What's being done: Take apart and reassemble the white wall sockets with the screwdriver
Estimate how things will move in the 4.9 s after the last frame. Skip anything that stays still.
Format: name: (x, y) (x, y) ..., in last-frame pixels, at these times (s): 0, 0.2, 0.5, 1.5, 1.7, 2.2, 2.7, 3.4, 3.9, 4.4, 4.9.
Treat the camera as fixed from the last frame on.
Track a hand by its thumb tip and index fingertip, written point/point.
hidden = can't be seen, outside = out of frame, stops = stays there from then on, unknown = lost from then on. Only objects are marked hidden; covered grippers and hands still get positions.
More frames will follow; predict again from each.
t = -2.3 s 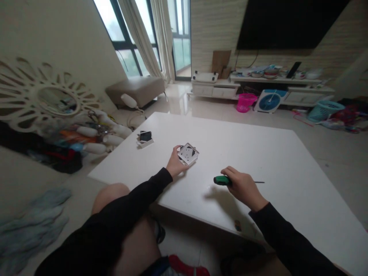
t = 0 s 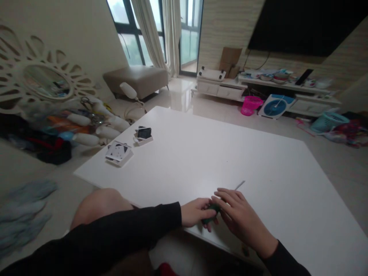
green-handled screwdriver: (221, 202) (216, 194) (226, 209) (234, 205) (233, 206) (232, 204) stops
left hand: (220, 214)/(217, 213) (216, 215)/(217, 211) (222, 233)/(219, 223) (220, 238)/(216, 218) (219, 238)/(216, 218) (216, 226)/(219, 211) (214, 225)/(217, 212) stops
right hand: (223, 209)/(211, 202) (227, 200)/(223, 190) (230, 193)/(227, 195) (240, 188)/(244, 197) (238, 188)/(243, 197) (238, 186)/(242, 195) stops

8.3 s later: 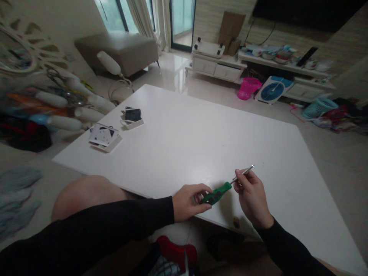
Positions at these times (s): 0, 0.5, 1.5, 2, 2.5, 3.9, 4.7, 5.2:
green-handled screwdriver: (229, 185) (229, 186) (233, 176) (244, 177) (253, 174) (239, 162) stops
white socket back box: (133, 121) (133, 121) (130, 122) hidden hidden (212, 184) stops
dark square socket module: (133, 114) (133, 114) (128, 114) hidden hidden (217, 181) stops
left hand: (211, 208)/(213, 196) (211, 209)/(214, 195) (159, 127)/(151, 121) unknown
right hand: (235, 170)/(238, 177) (235, 169)/(237, 176) (226, 174)/(226, 169) (235, 173)/(232, 169) (244, 169)/(241, 168) (239, 165)/(241, 165) (239, 167)/(241, 167) (218, 182)/(221, 163)

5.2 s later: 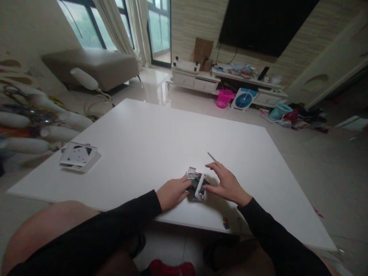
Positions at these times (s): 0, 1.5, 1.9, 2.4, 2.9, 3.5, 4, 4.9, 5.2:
dark square socket module: (198, 185) (197, 186) (198, 184) (199, 177) (169, 158) (174, 163) (175, 160) stops
white square socket frame: (200, 186) (203, 187) (209, 183) (215, 179) (211, 179) (214, 172) (213, 172) (212, 170) (209, 172)
left hand: (187, 194)/(193, 190) (189, 195)/(193, 190) (190, 192)/(191, 191) (192, 184)/(191, 187) (168, 153)/(168, 157) (173, 159)/(172, 162) (171, 161)/(170, 163) unknown
right hand: (203, 186)/(204, 168) (201, 196)/(199, 178) (204, 191)/(206, 170) (209, 185)/(214, 165) (207, 187)/(211, 167) (211, 179)/(213, 163) (212, 177)/(216, 162) (212, 177)/(216, 163) (213, 180)/(216, 166)

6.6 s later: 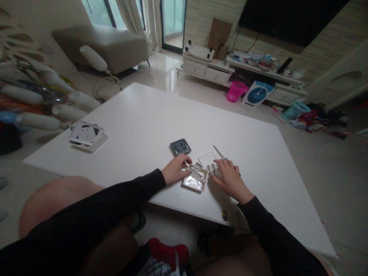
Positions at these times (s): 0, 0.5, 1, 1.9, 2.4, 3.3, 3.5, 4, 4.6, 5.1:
white socket back box: (195, 179) (196, 179) (196, 180) (194, 178) (194, 178) (193, 177) (194, 175) (196, 171) (193, 173) (191, 176)
larger white socket cover plate: (197, 174) (204, 172) (203, 173) (210, 161) (211, 165) (212, 161) stops
small white switch rocker: (189, 165) hidden hidden (184, 154) (184, 161) hidden hidden hidden hidden hidden
left hand: (191, 172)/(192, 166) (195, 174)/(199, 165) (196, 179)/(199, 172) (183, 157)/(179, 157) (179, 161)/(178, 161) (194, 162)/(195, 166) (189, 158)/(197, 166) (187, 159)/(195, 161) (188, 158)/(198, 165) (191, 159)/(196, 162)
right hand: (214, 174)/(213, 163) (212, 176)/(210, 168) (205, 176)/(203, 172) (215, 164)/(216, 163) (214, 169)/(216, 170) (199, 190)/(199, 169) (198, 190)/(201, 167) (206, 173)/(199, 169) (196, 186)/(202, 164) (199, 190)/(205, 164)

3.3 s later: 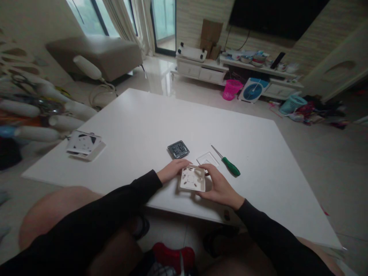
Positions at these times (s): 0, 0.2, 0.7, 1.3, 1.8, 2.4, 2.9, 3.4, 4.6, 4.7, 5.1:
left hand: (192, 164)/(194, 168) (187, 159)/(195, 167) (185, 160)/(193, 163) (186, 160)/(197, 166) (189, 161)/(194, 164) (185, 161)/(196, 166) (188, 162)/(191, 166) (193, 162)/(192, 171) (186, 163)/(196, 169) stops
right hand: (199, 192)/(197, 170) (197, 192)/(199, 168) (204, 174)/(198, 170) (196, 188)/(200, 165) (198, 191)/(202, 165) (198, 182)/(203, 164) (193, 197)/(196, 168) (195, 196)/(198, 168) (192, 191)/(196, 170) (192, 191)/(195, 170) (192, 194)/(196, 166)

